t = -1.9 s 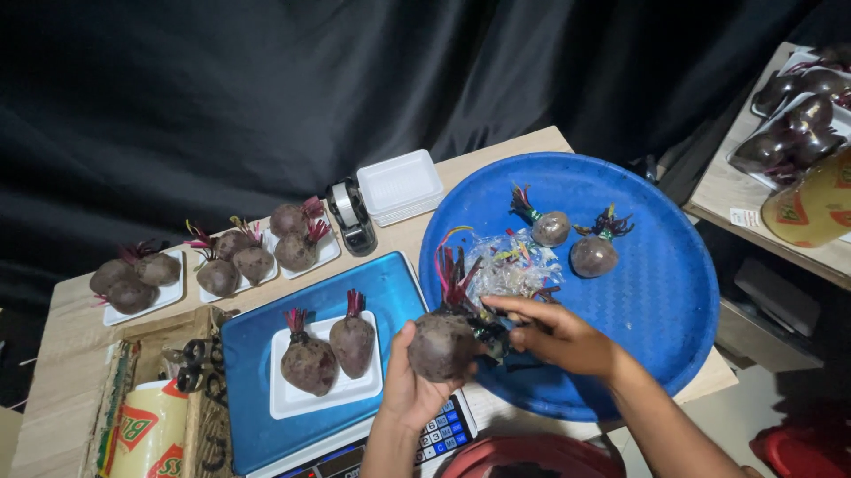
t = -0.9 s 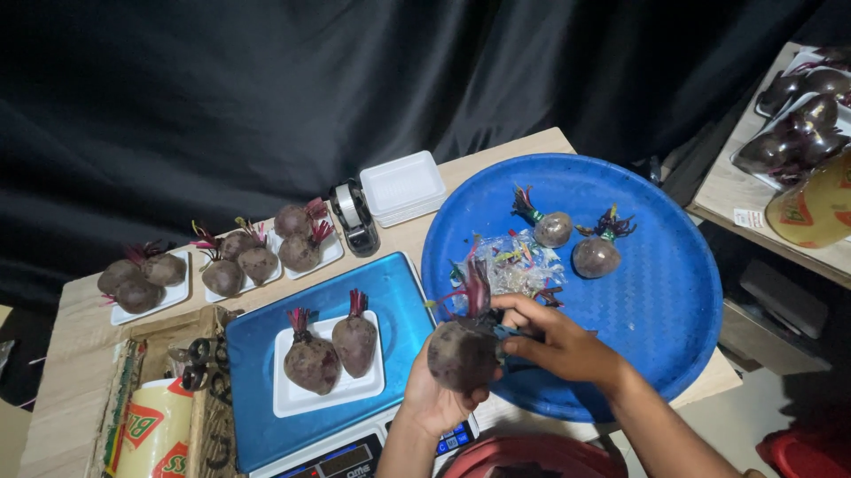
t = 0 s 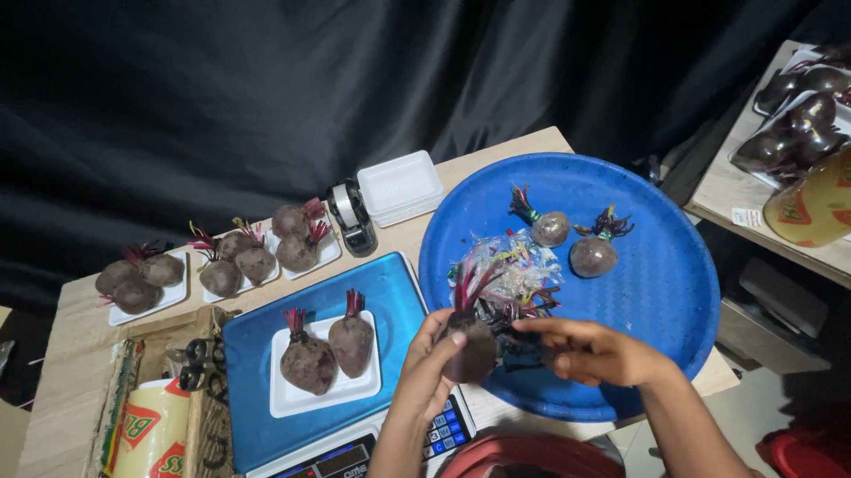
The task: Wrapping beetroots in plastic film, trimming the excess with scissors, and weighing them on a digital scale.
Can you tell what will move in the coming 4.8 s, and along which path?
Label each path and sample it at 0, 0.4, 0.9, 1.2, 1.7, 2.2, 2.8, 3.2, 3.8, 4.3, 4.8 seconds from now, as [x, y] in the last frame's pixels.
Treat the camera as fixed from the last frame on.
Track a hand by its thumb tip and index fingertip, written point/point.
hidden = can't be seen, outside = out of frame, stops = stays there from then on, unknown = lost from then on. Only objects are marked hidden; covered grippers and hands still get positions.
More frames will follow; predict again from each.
large bare beetroot with red stems: [467, 348] [471, 350] [460, 342] [457, 342] [456, 343] [452, 343] [456, 346] [467, 353] [480, 365] [480, 372] [475, 371]
knife with light blue handle: [528, 340] [561, 389] [545, 389] [542, 384] [535, 377] [536, 377] [538, 374] [542, 374] [553, 382] [558, 358] [557, 360]
left hand: [462, 334]/[458, 316] [483, 335]/[476, 308] [471, 328]/[467, 309] [470, 331]/[467, 313] [478, 338]/[476, 320] [457, 329]/[457, 314] [472, 335]/[473, 315] [474, 334]/[477, 320] [478, 339]/[485, 325] [479, 346]/[486, 335] [481, 349]/[473, 334]
right hand: [556, 361]/[520, 322] [517, 357]/[498, 331] [511, 345]/[489, 318] [510, 339]/[494, 318] [502, 323]/[493, 311] [503, 338]/[487, 306] [501, 328]/[488, 303] [503, 328]/[503, 325] [509, 321]/[518, 314] [539, 324]/[543, 358] [547, 337]/[518, 321]

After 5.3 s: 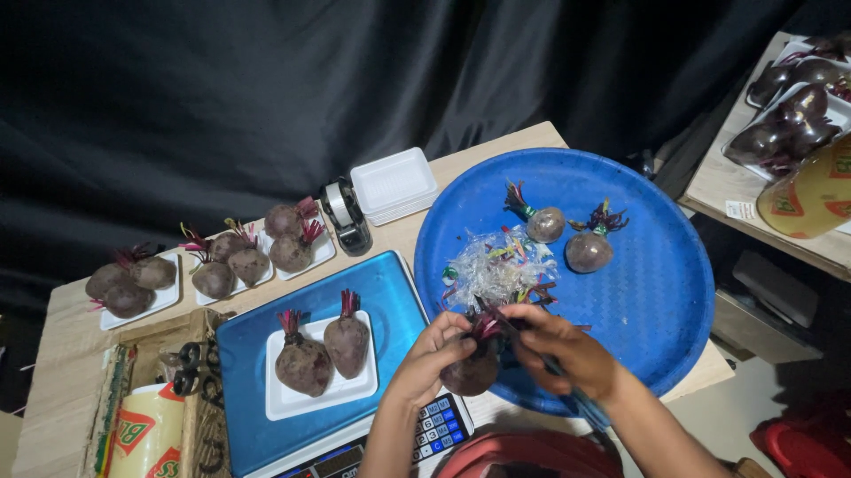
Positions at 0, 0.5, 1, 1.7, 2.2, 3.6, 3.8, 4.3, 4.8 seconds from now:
large bare beetroot with red stems: [469, 368] [467, 365] [468, 365] [444, 347] [406, 356] [314, 390] [312, 386] stops
knife with light blue handle: [553, 366] [563, 353] [550, 372] [541, 323] [567, 331] stops
rough beetroot with short red stems: [303, 365] [303, 365] [303, 365] [303, 365] [303, 365] [294, 339] [284, 345] stops
left hand: [474, 343]/[468, 330] [475, 343]/[462, 327] [473, 342]/[463, 328] [432, 358]/[433, 316] [413, 367]/[391, 333] [259, 343]/[272, 329] [228, 376]/[251, 358] outside outside
right hand: [526, 336]/[501, 315] [541, 317]/[553, 357] [515, 340]/[494, 309] [540, 326]/[539, 303] [465, 361]/[450, 308] [333, 419]/[305, 368] [335, 408]/[305, 364] [333, 409]/[325, 336] [429, 293]/[431, 245]

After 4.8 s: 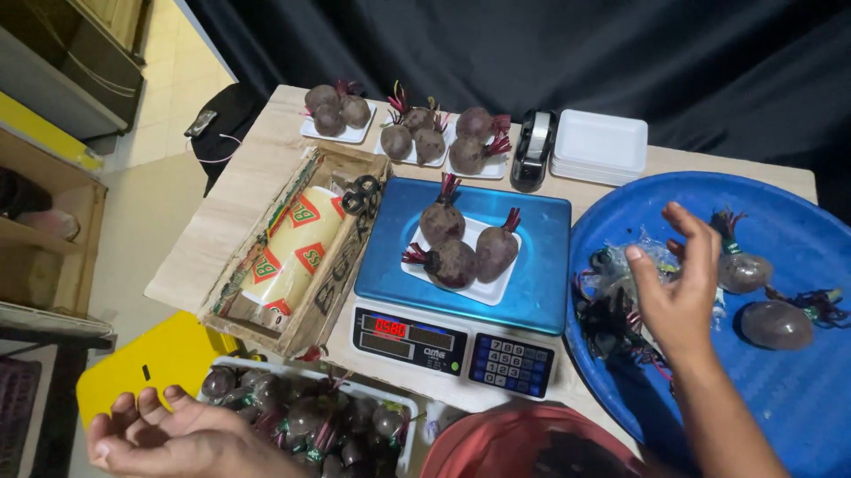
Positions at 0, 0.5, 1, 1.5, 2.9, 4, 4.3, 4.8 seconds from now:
large bare beetroot with red stems: [451, 263] [451, 263] [451, 263] [451, 263] [446, 265] [720, 340] [800, 377] [795, 375]
left hand: [134, 427]/[106, 409] [174, 392]/[171, 374] [433, 289]/[405, 269] [466, 326]/[455, 342] [437, 277]/[408, 254] [585, 343]/[573, 294] [588, 338]/[587, 312] [549, 335]/[549, 316]
right hand: [635, 249]/[670, 207] [631, 250]/[659, 207] [578, 276]/[585, 245] [637, 294]/[646, 318] [496, 278]/[521, 238] [693, 356]/[727, 326] [768, 368]/[832, 387] [753, 272]/[772, 278]

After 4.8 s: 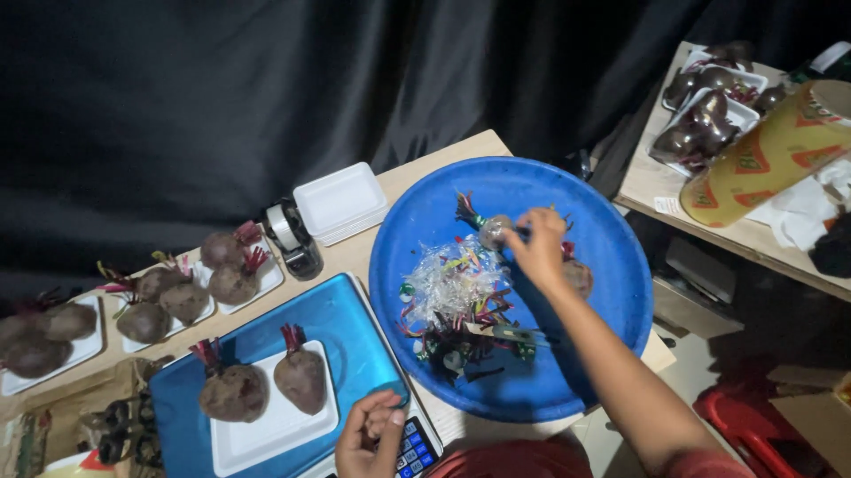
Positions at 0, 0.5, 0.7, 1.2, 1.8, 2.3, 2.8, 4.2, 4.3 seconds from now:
plastic-wrapped beetroot with green tape: [496, 232] [473, 228] [437, 271] [294, 442] [267, 426] [262, 429] [262, 429] [381, 405] [383, 396]
left hand: [401, 411]/[391, 393] [376, 422]/[370, 407] [402, 399]/[385, 374] [315, 450]/[270, 445] [300, 426]/[247, 440] [362, 450]/[327, 443] [363, 439]/[327, 438] [393, 438]/[362, 363] [405, 417]/[365, 360]
right hand: [504, 231]/[517, 227] [461, 232]/[477, 210] [449, 259]/[436, 244] [359, 430]/[324, 387] [408, 373]/[378, 343] [435, 344]/[413, 321] [442, 341]/[422, 317] [414, 426]/[411, 368] [416, 425]/[412, 367]

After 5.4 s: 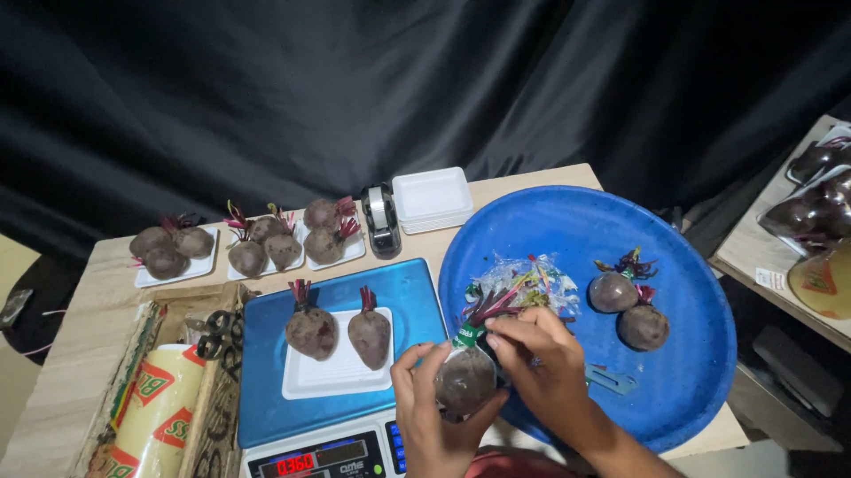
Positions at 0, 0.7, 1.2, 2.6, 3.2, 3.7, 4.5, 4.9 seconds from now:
plastic-wrapped beetroot with green tape: [464, 380] [469, 380] [463, 375] [457, 382] [463, 362] [476, 367] [487, 361] [487, 363]
left hand: [504, 394]/[448, 347] [505, 389]/[457, 351] [502, 386]/[446, 346] [424, 390]/[457, 350] [496, 375]/[443, 327] [514, 374]/[471, 345] [509, 369]/[491, 353] [520, 377]/[477, 336]
right hand: [492, 340]/[489, 322] [491, 332]/[485, 332] [505, 333]/[499, 337] [525, 288]/[530, 294] [507, 337]/[527, 339] [495, 333]/[501, 334] [507, 337]/[540, 348] [505, 335]/[505, 330]

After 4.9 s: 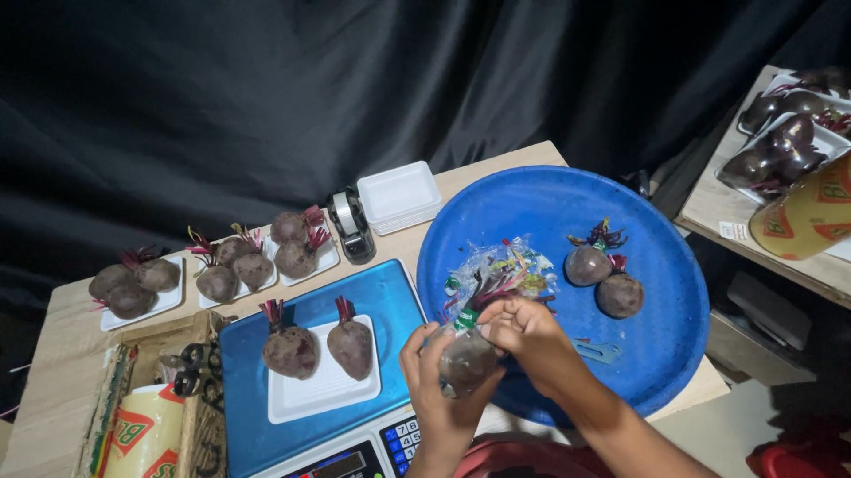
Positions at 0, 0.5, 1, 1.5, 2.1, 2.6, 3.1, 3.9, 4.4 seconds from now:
plastic-wrapped beetroot with green tape: [465, 361] [470, 360] [441, 358] [491, 372] [504, 357] [479, 349] [478, 344] [473, 349] [474, 354]
knife with light blue handle: [585, 349] [585, 349] [585, 349] [565, 333] [674, 321] [607, 348] [514, 267] [549, 292] [532, 301]
left hand: [501, 369]/[453, 334] [468, 370]/[458, 330] [435, 360]/[418, 338] [470, 371]/[482, 353] [465, 346]/[512, 334] [447, 328]/[468, 314] [465, 327]/[469, 314] [459, 329]/[469, 320] [462, 337]/[470, 328]
right hand: [483, 328]/[482, 323] [503, 338]/[492, 317] [543, 312]/[556, 321] [549, 352]/[552, 322] [577, 339]/[557, 305] [529, 358]/[505, 313] [508, 329]/[488, 290] [511, 348]/[499, 302] [507, 347]/[497, 301]

